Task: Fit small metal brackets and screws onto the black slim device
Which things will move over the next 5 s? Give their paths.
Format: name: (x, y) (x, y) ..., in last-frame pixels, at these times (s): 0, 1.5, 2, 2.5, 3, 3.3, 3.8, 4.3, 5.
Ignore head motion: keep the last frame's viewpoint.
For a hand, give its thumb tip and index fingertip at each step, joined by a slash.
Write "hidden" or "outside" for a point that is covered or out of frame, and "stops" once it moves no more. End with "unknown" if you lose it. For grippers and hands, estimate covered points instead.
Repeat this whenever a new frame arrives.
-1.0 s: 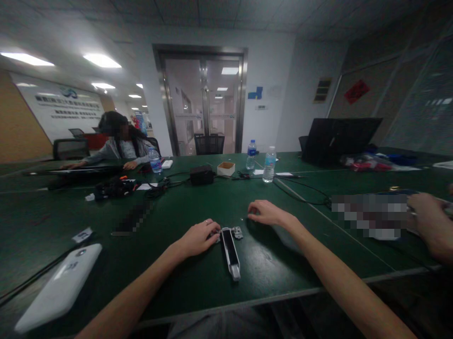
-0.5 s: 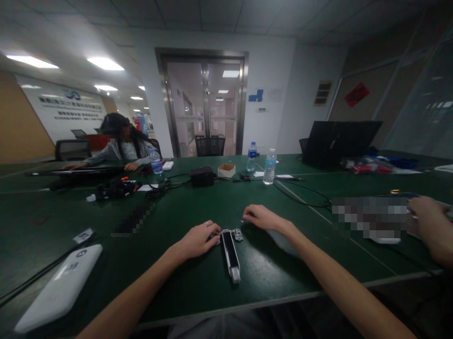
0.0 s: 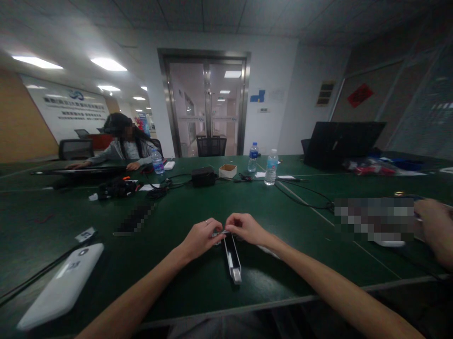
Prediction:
right hand: (225, 229)/(226, 229) (226, 234)/(220, 230) (227, 232)/(222, 228) (233, 230)/(231, 230) (233, 231)/(233, 232) stops

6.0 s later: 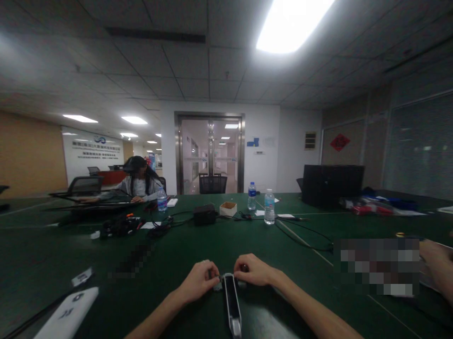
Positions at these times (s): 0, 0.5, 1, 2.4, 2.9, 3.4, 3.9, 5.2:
slim black and silver device: (231, 303) (231, 299) (231, 299) (236, 308) (241, 302) (265, 249) (271, 232) (273, 232)
right hand: (236, 275)/(236, 276) (235, 275)/(236, 273) (230, 272)/(231, 271) (227, 284)/(225, 277) (230, 289)/(224, 275) (270, 247)/(261, 242) (271, 233)/(269, 230) (273, 234)/(269, 228)

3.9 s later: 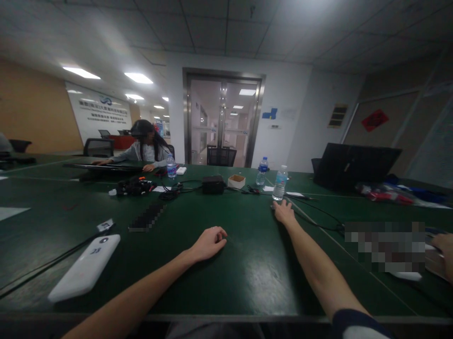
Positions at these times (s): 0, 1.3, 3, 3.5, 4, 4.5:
right hand: (277, 208)/(275, 204) (278, 208)/(276, 203) (276, 208)/(289, 207) (277, 208)/(293, 206) unknown

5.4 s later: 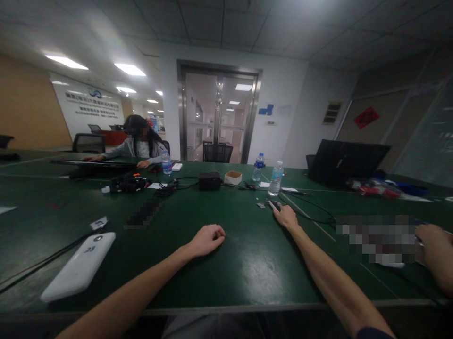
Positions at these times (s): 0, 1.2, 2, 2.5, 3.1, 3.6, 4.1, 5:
slim black and silver device: (277, 207) (281, 208) (279, 206) (280, 203) (259, 211) (233, 233) (231, 239) (231, 239)
left hand: (224, 239)/(225, 239) (224, 239)/(226, 239) (223, 239)/(226, 239) (223, 239)/(225, 238) (219, 232)/(220, 228) (223, 234)/(221, 224) (223, 225)/(220, 218) (226, 206)/(225, 204)
right hand: (275, 210)/(278, 211) (282, 205)/(280, 213) (281, 210)/(282, 205) (281, 210)/(282, 204) (259, 214)/(263, 212) (232, 243)/(237, 241) (276, 216)/(286, 210) (265, 200)/(272, 196)

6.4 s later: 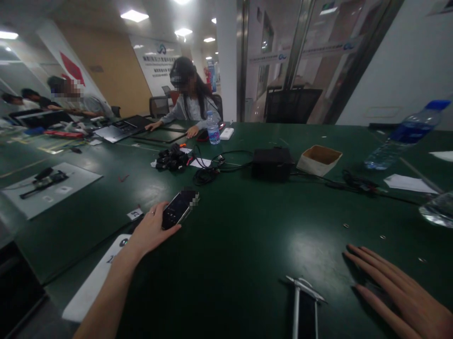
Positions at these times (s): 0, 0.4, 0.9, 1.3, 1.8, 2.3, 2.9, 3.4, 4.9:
slim black and silver device: (306, 312) (306, 312) (306, 312) (306, 312) (306, 312) (306, 312) (306, 312) (306, 312) (298, 326)
left hand: (179, 223)/(169, 204) (174, 231)/(175, 214) (175, 230)/(171, 206) (221, 254)/(224, 225) (276, 264)/(277, 249) (288, 278)/(289, 265) (283, 292)/(289, 276) (280, 296)/(287, 282) (276, 282)/(284, 278)
right hand: (363, 289)/(343, 256) (365, 287)/(346, 255) (362, 286)/(348, 253) (354, 248)/(367, 229) (351, 266)/(344, 243) (344, 239)/(335, 221) (407, 273)/(389, 260) (420, 289)/(393, 263) (323, 295)/(312, 284)

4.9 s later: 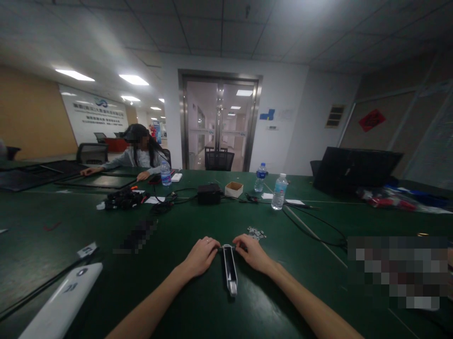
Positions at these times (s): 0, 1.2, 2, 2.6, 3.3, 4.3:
tiny silver screw: hidden hidden hidden (264, 238) (240, 248) (234, 252)
right hand: (238, 248)/(233, 245) (250, 239)/(247, 235) (267, 235)/(263, 232) (265, 236)/(265, 236) (243, 250)/(242, 250) (238, 256)/(236, 254)

